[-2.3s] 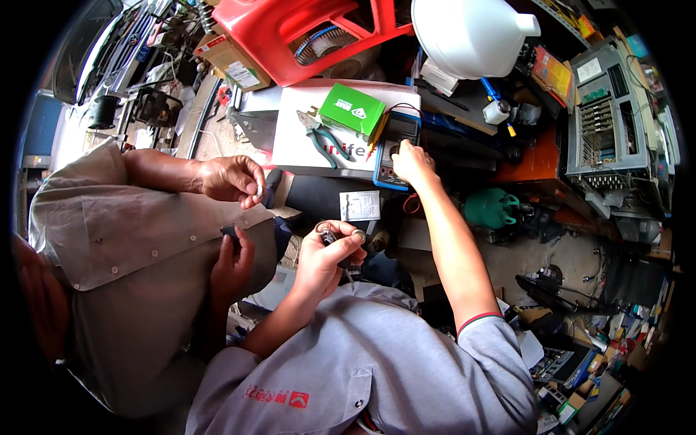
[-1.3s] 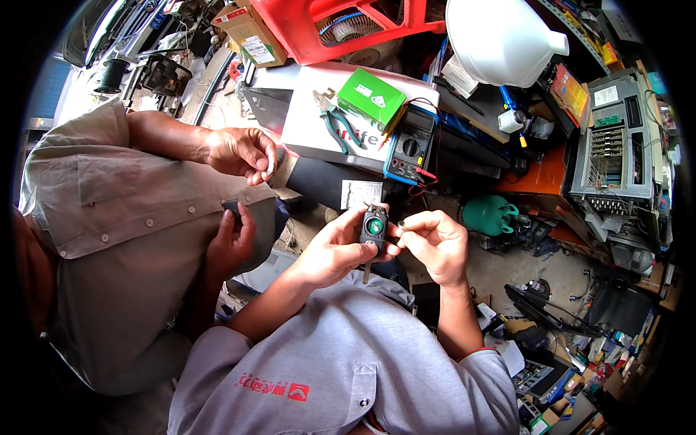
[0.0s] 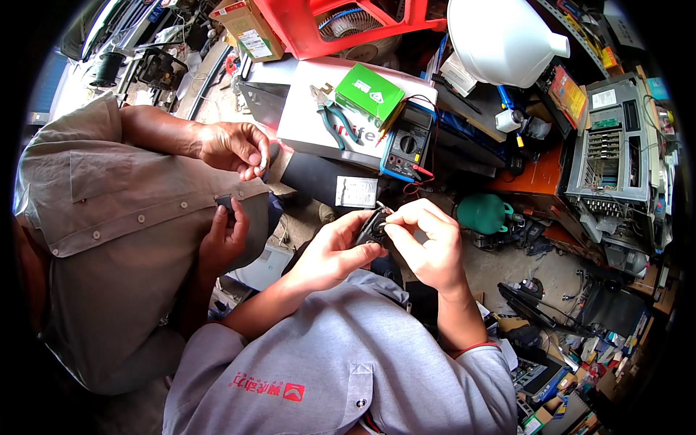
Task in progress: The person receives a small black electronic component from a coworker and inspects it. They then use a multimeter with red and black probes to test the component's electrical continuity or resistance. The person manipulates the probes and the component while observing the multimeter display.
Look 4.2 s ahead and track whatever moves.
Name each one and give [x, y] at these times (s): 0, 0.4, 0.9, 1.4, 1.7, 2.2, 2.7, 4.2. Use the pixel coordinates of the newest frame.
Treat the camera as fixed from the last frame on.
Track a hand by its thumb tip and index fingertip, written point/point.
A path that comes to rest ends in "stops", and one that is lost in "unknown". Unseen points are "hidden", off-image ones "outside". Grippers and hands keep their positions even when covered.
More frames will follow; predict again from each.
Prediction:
black car key fob: [373, 228] [372, 228] [368, 226] [363, 225] [342, 220] [326, 220] [312, 220] [342, 214]
silver coin cell battery: [382, 226] [380, 227] [371, 225] [362, 224] [349, 222] [329, 219] [312, 216] hidden
black key fob cover: [225, 204] [225, 204] [225, 204] [225, 204] [225, 204] [228, 204] [317, 200] [340, 216]
left hand: [381, 247]/[386, 217] [381, 247]/[387, 219] [373, 239]/[386, 219] [360, 224]/[370, 225] [338, 219]/[348, 220] [304, 221]/[313, 224] [316, 230]/[317, 205] [343, 229]/[336, 192]
right hand: [393, 226]/[395, 223] [392, 224]/[391, 216] [391, 239]/[383, 222] [384, 229]/[382, 220] [355, 219]/[354, 211] [235, 199]/[239, 194] [331, 197]/[330, 183] [360, 217]/[362, 212]

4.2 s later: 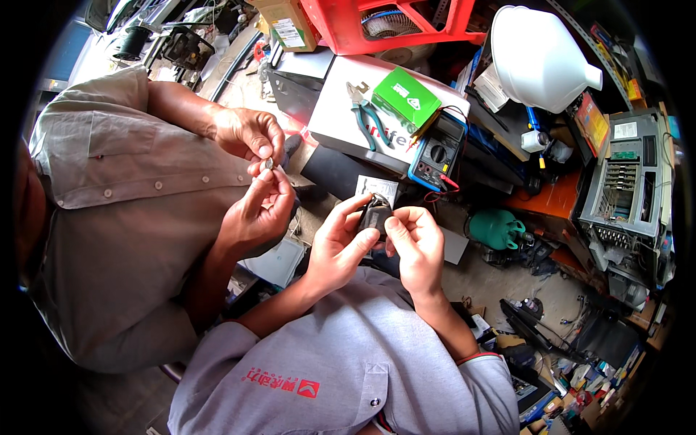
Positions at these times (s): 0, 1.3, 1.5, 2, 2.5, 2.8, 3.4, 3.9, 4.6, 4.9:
black car key fob: [374, 216] [367, 221] [367, 219] [382, 231] [363, 241] [355, 241] [383, 250] [403, 271] [389, 276] [350, 227]
left hand: [374, 231]/[370, 194] [358, 218]/[369, 203] [357, 218]/[374, 204] [369, 245]/[374, 215] [348, 247]/[346, 224] [345, 255]/[347, 237] [371, 279]/[368, 253] [393, 287]/[384, 271] [386, 285]/[381, 275] [341, 238]/[332, 230]
right hand: [391, 221]/[393, 216] [367, 243]/[382, 211] [373, 245]/[386, 211] [388, 243]/[395, 220] [365, 252]/[372, 233] [361, 252]/[366, 232] [392, 268]/[398, 228] [424, 264]/[420, 257] [405, 274]/[396, 263] [358, 239]/[348, 217]

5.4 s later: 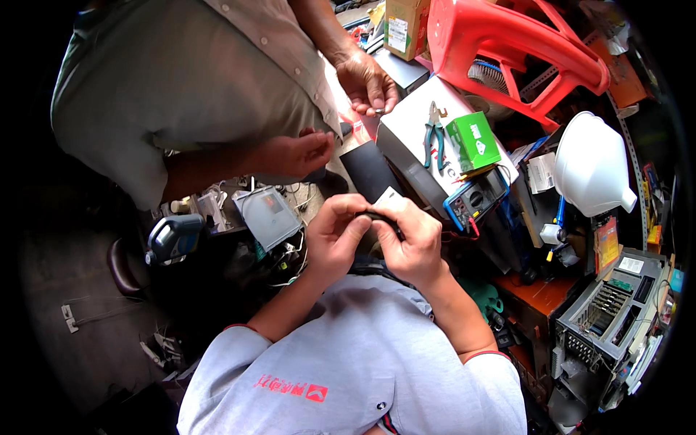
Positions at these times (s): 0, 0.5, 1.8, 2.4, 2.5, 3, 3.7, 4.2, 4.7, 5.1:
black car key fob: [377, 219] [388, 212] [399, 235] [415, 272] [416, 275] [418, 286] [409, 291] [408, 299] [403, 302] [400, 304]
left hand: [367, 219]/[363, 205] [370, 227]/[363, 205] [393, 252]/[391, 236] [417, 288]/[424, 264] [419, 291]/[427, 268] [422, 299]/[428, 280] [413, 303]/[417, 286] [412, 305]/[416, 295] [403, 310]/[411, 297] [401, 311]/[410, 300]
right hand: [379, 216]/[380, 204] [386, 228]/[399, 217] [398, 242]/[404, 223] [428, 280]/[430, 259] [431, 283]/[436, 262] [431, 295]/[435, 285] [423, 297]/[426, 288] [416, 306]/[423, 298] [414, 308]/[418, 299] [409, 310]/[415, 302]

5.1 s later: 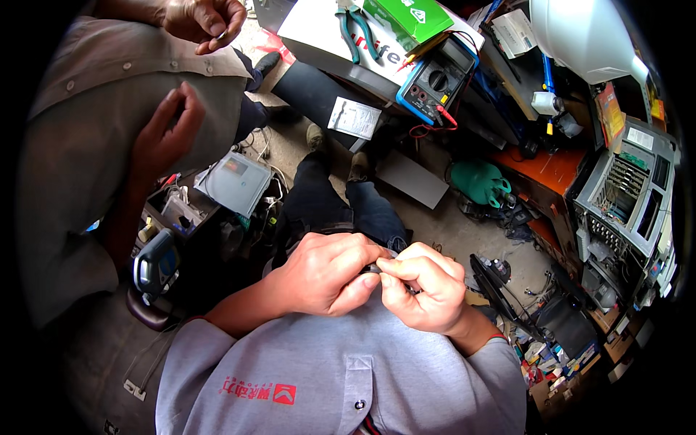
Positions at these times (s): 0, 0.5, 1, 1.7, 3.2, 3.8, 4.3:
black car key fob: [371, 269] [358, 231] [241, 121] [206, 94] hidden hidden hidden
blue and black multimeter: [438, 79] [438, 79] [438, 79] [438, 79] [497, 114] hidden hidden
test leads with yellow probes: [422, 51] [422, 51] [422, 51] [422, 51] [432, 145] [443, 165] hidden
left hand: [376, 275]/[383, 257] [358, 229]/[379, 219] [219, 113]/[245, 97] [209, 115]/[248, 101] [437, 98]/[457, 101] unknown
right hand: [385, 272]/[387, 263] [414, 220]/[409, 209] [367, 207]/[366, 200] [455, 71]/[462, 63] [447, 156]/[446, 162] [441, 165]/[436, 174] [476, 195]/[473, 200]

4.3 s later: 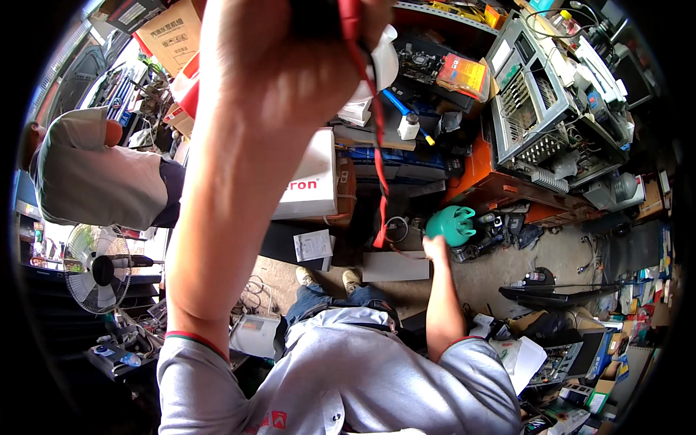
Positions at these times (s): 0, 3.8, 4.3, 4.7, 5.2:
blue and black multimeter: [321, 16] hidden [390, 205] [339, 171] [327, 176]
test leads with yellow probes: hidden hidden hidden [380, 237] [331, 220]
right hand: [428, 238]/[429, 243] [415, 226]/[423, 207] [360, 132]/[369, 139] [341, 207]/[347, 214] [325, 243]/[339, 254]

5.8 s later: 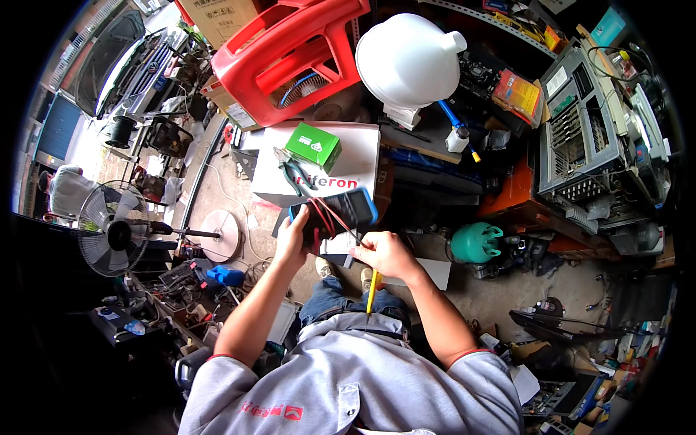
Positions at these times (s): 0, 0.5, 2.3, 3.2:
blue and black multimeter: [335, 214] [374, 231] [323, 193] hidden
test leads with yellow probes: [373, 285] [355, 229] hidden hidden
left hand: [305, 206]/[313, 209] [338, 207]/[349, 217] [233, 227]/[233, 231] [153, 161]/[155, 165]
right hand: [354, 251]/[365, 255] [384, 224]/[375, 222] [337, 124]/[345, 113] [155, 133]/[156, 134]

